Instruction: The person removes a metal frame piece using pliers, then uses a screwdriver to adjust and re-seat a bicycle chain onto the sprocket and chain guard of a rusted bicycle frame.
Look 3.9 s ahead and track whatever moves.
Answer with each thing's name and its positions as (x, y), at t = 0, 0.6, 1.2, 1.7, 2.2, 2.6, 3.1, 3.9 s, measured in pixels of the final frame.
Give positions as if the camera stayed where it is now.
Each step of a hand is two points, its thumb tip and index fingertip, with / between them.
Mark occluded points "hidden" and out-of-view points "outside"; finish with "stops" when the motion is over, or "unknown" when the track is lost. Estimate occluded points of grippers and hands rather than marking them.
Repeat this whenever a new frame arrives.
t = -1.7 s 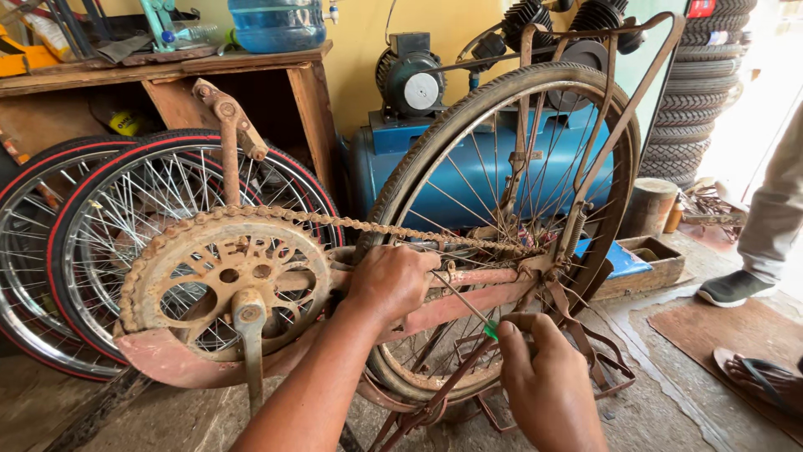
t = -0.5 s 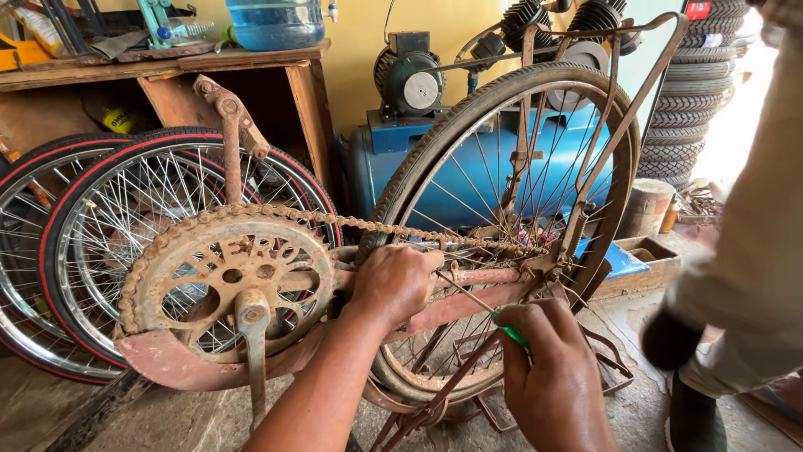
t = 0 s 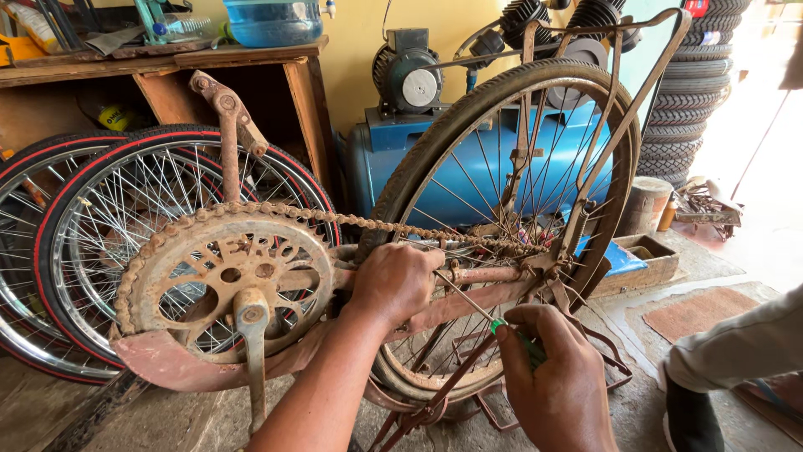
green-handled screwdriver: (491, 321) (491, 319) (495, 315) (492, 314) (491, 305) (500, 305) (502, 312) (509, 341)
left hand: (424, 265)/(429, 275) (432, 270)/(436, 272) (429, 266)/(436, 272) (422, 262)/(429, 276) (418, 264)/(430, 277) (420, 262)/(431, 274) (419, 265)/(428, 276) (420, 265)/(412, 278)
right hand: (504, 330)/(516, 318) (494, 330)/(510, 320) (498, 328)/(500, 300) (496, 330)/(479, 310) (496, 313)/(496, 285) (512, 298)/(520, 295) (508, 308)/(522, 307) (500, 353)/(509, 336)

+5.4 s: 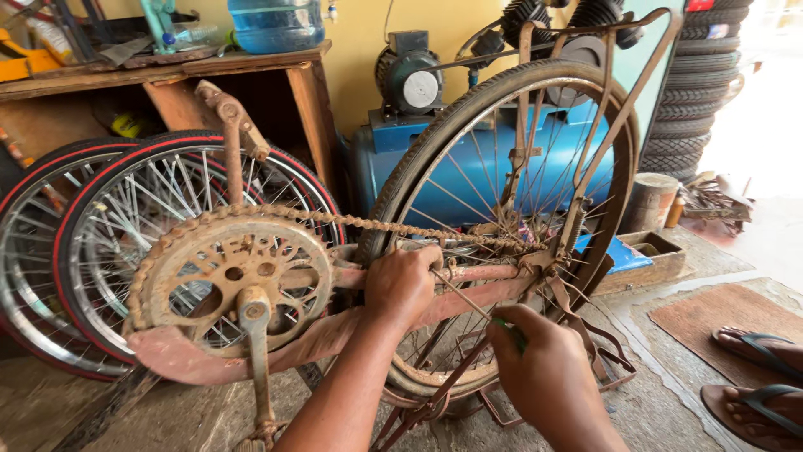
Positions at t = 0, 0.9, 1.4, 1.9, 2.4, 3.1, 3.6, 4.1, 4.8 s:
green-handled screwdriver: (492, 320) (485, 297) (482, 302) (480, 294) (481, 302) (484, 305) (486, 297) (485, 308) (481, 308)
left hand: (422, 262)/(438, 265) (421, 254)/(435, 248) (420, 246)/(428, 264) (425, 250)/(432, 258) (422, 250)/(429, 268) (426, 259)/(442, 262) (423, 259)/(436, 265) (421, 258)/(435, 260) (419, 250)/(430, 265)
right hand: (490, 325)/(496, 307) (499, 305)/(496, 294) (485, 313)/(481, 296) (488, 310)/(488, 302) (493, 311)/(484, 306) (495, 326)/(477, 288) (485, 302)/(481, 277) (491, 309)/(498, 310) (482, 323)/(480, 292)

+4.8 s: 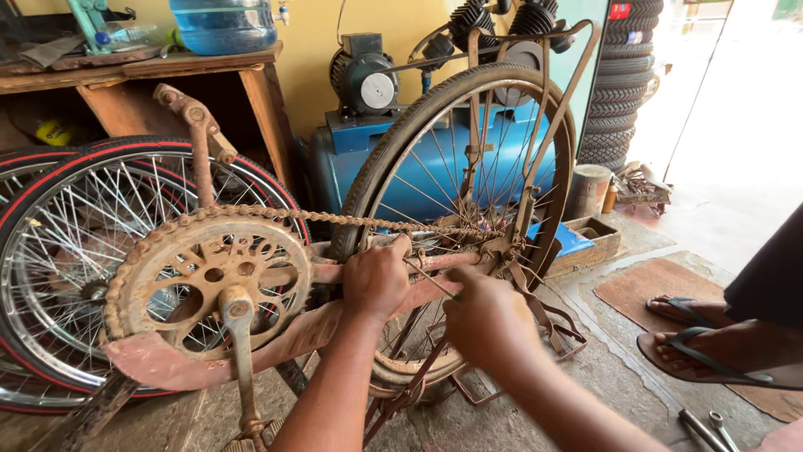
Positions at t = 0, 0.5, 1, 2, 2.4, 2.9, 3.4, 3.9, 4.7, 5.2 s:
green-handled screwdriver: (454, 298) (456, 290) (461, 287) (420, 258) (417, 251) (418, 263) (418, 260) (435, 281) (453, 291) (422, 309)
small metal clamp with bolt: hidden hidden hidden (391, 255) (392, 255) (389, 266) (388, 254) (403, 260) (398, 312) (378, 307)
left hand: (391, 249)/(401, 263) (389, 244)/(403, 253) (391, 245)/(404, 258) (386, 270)/(398, 231) (380, 292)/(389, 243) (377, 271)/(380, 261) (371, 279)/(373, 259) (394, 286)/(370, 252) (381, 316)/(387, 319) (375, 330)/(378, 296)
right hand: (456, 311)/(452, 283) (468, 288)/(459, 291) (464, 290)/(459, 280) (391, 266)/(404, 260) (403, 255)/(409, 261) (400, 263)/(399, 252) (391, 263)/(392, 258) (410, 255)/(403, 262) (415, 316)/(411, 304) (394, 325)/(391, 314)

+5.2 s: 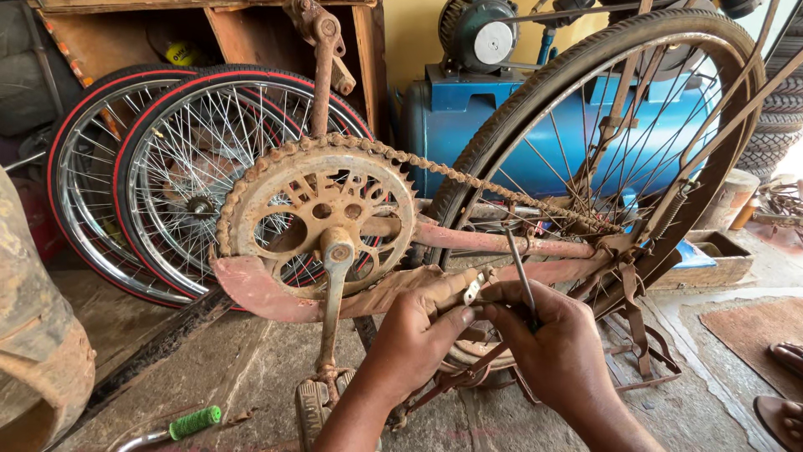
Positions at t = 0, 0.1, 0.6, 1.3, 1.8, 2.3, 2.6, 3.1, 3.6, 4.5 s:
green-handled screwdriver: (528, 301) (527, 299) (517, 306) (505, 318) (538, 294) (531, 298) (521, 298) (535, 304) (525, 310) (522, 336)
small metal clamp with bolt: (476, 288) (474, 289) (477, 301) (483, 304) (488, 306) (484, 309) (489, 310) (488, 312) (485, 311) (467, 304)
left hand: (471, 313)/(477, 274) (471, 312)/(475, 272) (473, 319)/(478, 278) (481, 319)/(488, 274) (478, 309)/(480, 291) (476, 305)/(471, 301) (482, 315)/(477, 312) (484, 313)/(479, 304) (482, 320)/(479, 312) (476, 321)/(470, 318)
right hand: (491, 312)/(488, 299) (491, 310)/(488, 298) (486, 311)/(490, 297) (491, 313)/(495, 303) (500, 299)/(496, 306) (491, 304)/(496, 307) (494, 296)/(507, 313) (496, 301)/(504, 316) (491, 307)/(500, 319) (509, 345)/(521, 352)

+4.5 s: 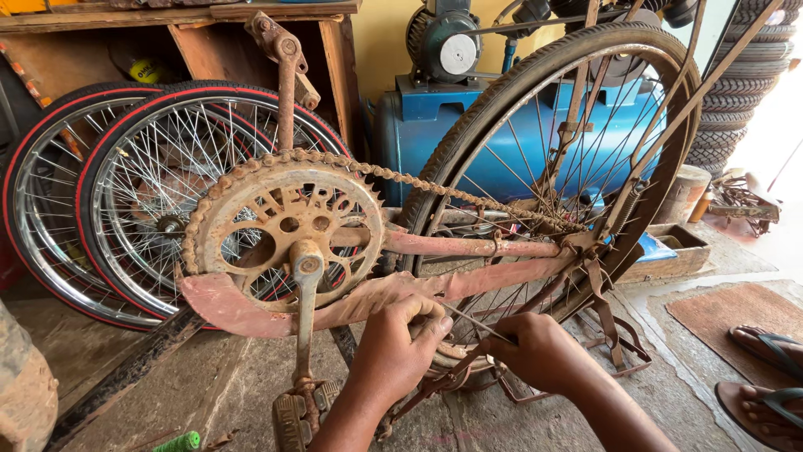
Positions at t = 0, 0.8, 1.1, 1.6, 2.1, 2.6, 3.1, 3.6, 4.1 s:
green-handled screwdriver: (496, 334) (479, 322) (503, 287) (539, 271) (534, 281) (497, 262) (383, 270) (360, 239) (355, 226)
small metal clamp with bolt: (439, 306) (406, 304) hidden hidden hidden hidden hidden hidden hidden
rusty bicycle sprocket with crank and pedals: (290, 235) (290, 235) (290, 235) (289, 224) (289, 229) (292, 229) (266, 236) stops
left hand: (449, 322)/(443, 320) (408, 289)/(415, 288) (378, 276)/(385, 277) (290, 322)/(273, 372) (374, 306)/(381, 324) (184, 142)/(221, 178) (221, 150)/(234, 183) (223, 156)/(237, 185) (229, 151)/(242, 176)
right hand: (484, 343)/(496, 349) (476, 326)/(473, 318) (508, 292)/(510, 290) (508, 273)/(516, 295) (507, 286)/(509, 296) (486, 289)/(485, 269) (378, 279)/(372, 251) (372, 252)/(357, 236) (359, 235)/(346, 207)

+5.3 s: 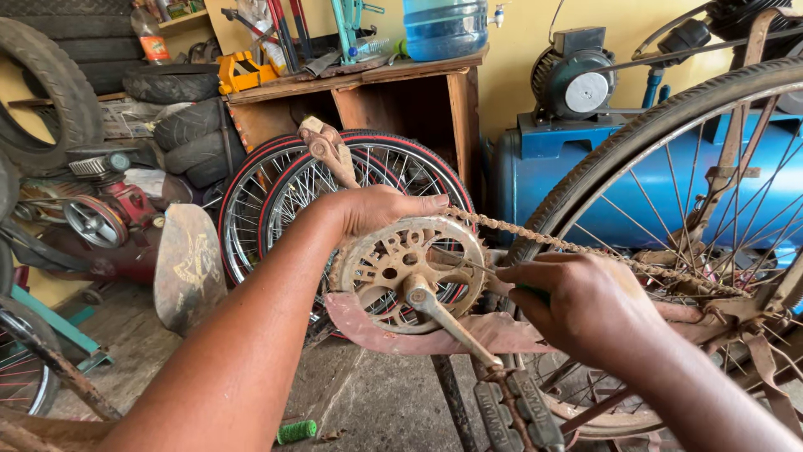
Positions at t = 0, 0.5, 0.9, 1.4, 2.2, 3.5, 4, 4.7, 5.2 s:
green-handled screwdriver: (502, 274) (522, 290) (510, 300) (519, 272) (608, 297) outside hidden hidden hidden
dark-handled pliers: hidden hidden hidden hidden hidden hidden outside (366, 440) (350, 392)
rusty bicycle sprocket with crank and pedals: (410, 272) (414, 274) (413, 273) (414, 276) (451, 254) stops
left hand: (447, 204)/(433, 241) (452, 209)/(431, 236) (452, 207)/(432, 234) (453, 206)/(435, 238) (391, 229)/(408, 226) (485, 239)/(478, 242) (379, 235)/(365, 218) (342, 347)/(333, 295) (299, 322)/(283, 281)
right hand: (500, 294)/(498, 275) (525, 305)/(516, 285) (515, 315)/(504, 286) (522, 288)/(506, 270) (590, 316)/(592, 314) outside outside outside (380, 411)/(385, 379)

